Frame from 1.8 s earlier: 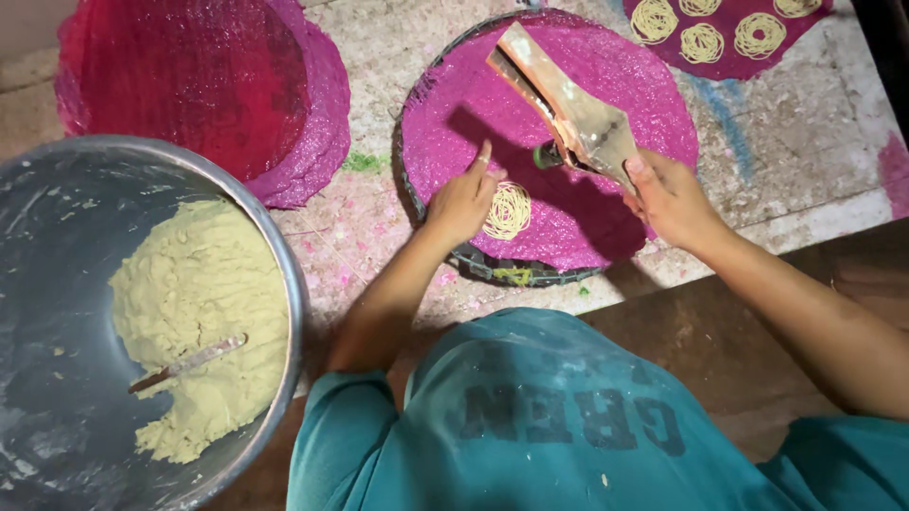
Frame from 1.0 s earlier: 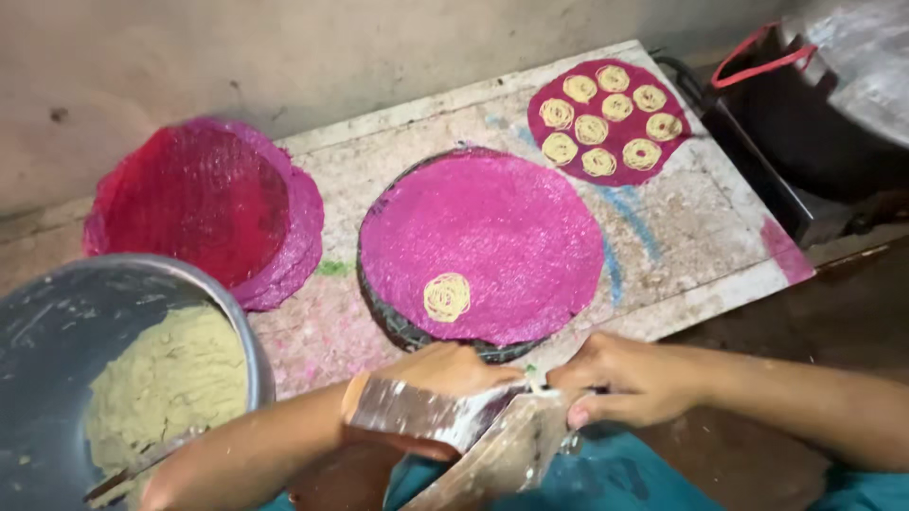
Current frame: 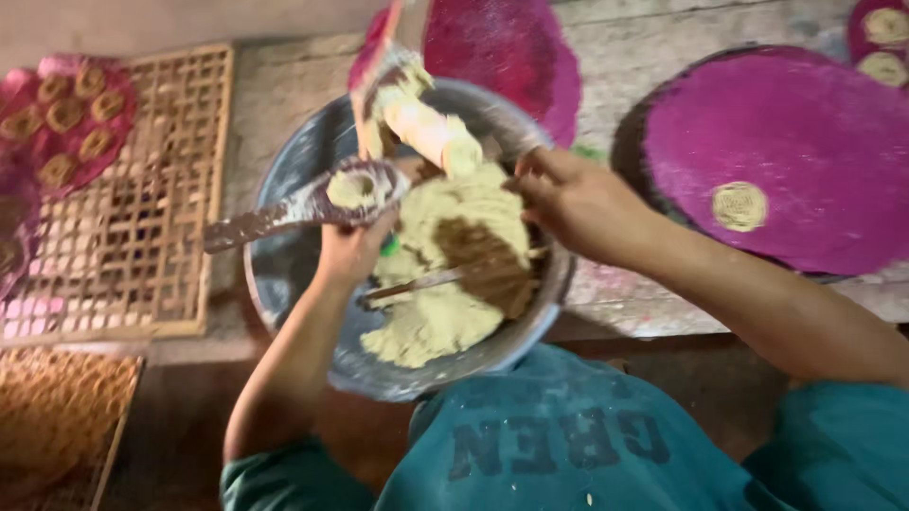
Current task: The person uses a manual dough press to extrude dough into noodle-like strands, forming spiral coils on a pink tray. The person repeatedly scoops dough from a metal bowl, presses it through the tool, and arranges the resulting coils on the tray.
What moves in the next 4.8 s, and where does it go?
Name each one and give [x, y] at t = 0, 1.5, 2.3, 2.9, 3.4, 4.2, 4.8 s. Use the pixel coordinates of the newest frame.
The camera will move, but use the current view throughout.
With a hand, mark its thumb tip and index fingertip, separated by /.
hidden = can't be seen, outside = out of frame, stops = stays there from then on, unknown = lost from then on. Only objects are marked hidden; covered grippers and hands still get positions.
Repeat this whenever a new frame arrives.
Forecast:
wooden dough press: [372, 156] [367, 116] [311, 121] [339, 113] [383, 163] [402, 202] [400, 195]
large metal bowl of dough: [409, 241] [430, 226] stops
flat dough spatula: [423, 282] [423, 282] [434, 242] [449, 285] [489, 241] [460, 228] [477, 218]
left hand: [393, 212]/[381, 183] [385, 157]/[369, 125] [383, 115]/[378, 128] [400, 120]/[392, 124] [391, 203]/[390, 187] [400, 234]/[423, 194] [406, 232]/[398, 154]
right hand: [525, 217]/[504, 185] [377, 243]/[369, 201] [441, 259]/[438, 246] [426, 307]/[413, 283] [479, 283]/[485, 269] [425, 287]/[422, 257] [443, 283]/[439, 256]

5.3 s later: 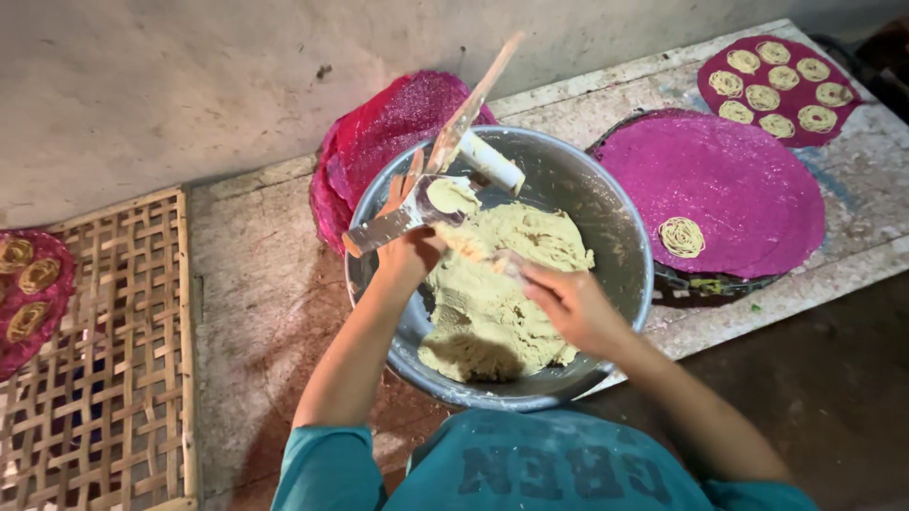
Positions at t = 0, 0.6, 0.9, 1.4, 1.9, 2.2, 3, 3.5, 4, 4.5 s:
wooden dough press: [443, 177] [408, 170] [639, 278] [899, 304] [820, 218] [867, 191] [881, 173] [849, 177] [837, 179] [775, 213]
flat dough spatula: [483, 253] [517, 335] [452, 355] stops
round tray with pink liner: [706, 199] [706, 199] [706, 199] [706, 199] [706, 199] [706, 199] [693, 202] [715, 197] [742, 199] [779, 158]
left hand: [465, 210]/[456, 164] [426, 222]/[425, 216] [586, 357]/[601, 338] [851, 328]/[845, 297] [807, 244]/[794, 201] [643, 155]/[620, 140] [601, 215]/[573, 213] [662, 268]/[642, 257] [689, 269]/[671, 257] [671, 185]/[683, 175]
right hand: [528, 289]/[521, 261] [522, 336]/[499, 302] [744, 236]/[658, 195] outside outside/[833, 257] [892, 272]/[849, 231] [886, 237]/[847, 216] [899, 222]/[828, 211] [890, 227]/[818, 215] [865, 213]/[794, 252]

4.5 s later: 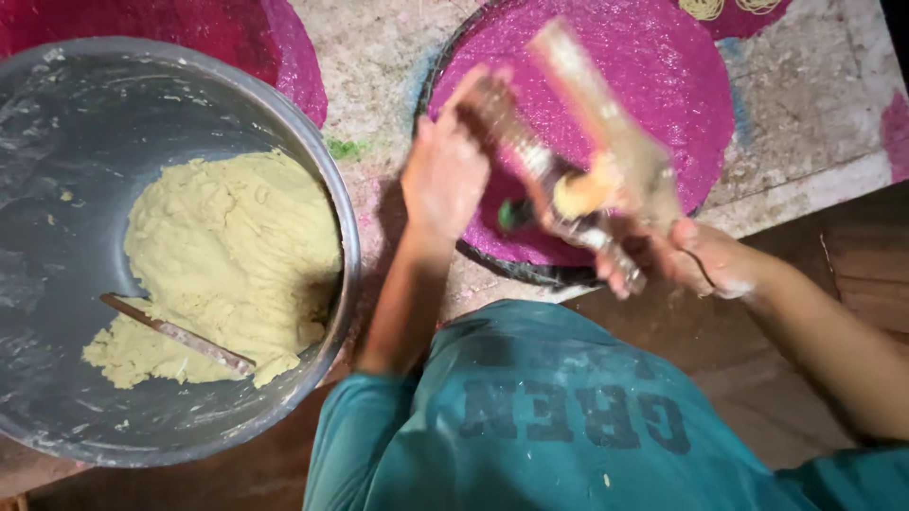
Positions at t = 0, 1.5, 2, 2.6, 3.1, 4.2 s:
wooden dough press: [589, 177] [543, 134] [562, 178] [593, 144] [504, 117] [490, 105]
left hand: [417, 119]/[477, 78] [415, 53]/[439, 57] [434, 137]/[478, 127] [501, 160]/[490, 105] [364, 31]/[400, 42] [358, 26]/[391, 37]
right hand: [683, 227]/[599, 233] [611, 168]/[611, 204] [629, 201]/[614, 258] [659, 180]/[614, 217] [566, 132]/[568, 182] [556, 114]/[569, 167]

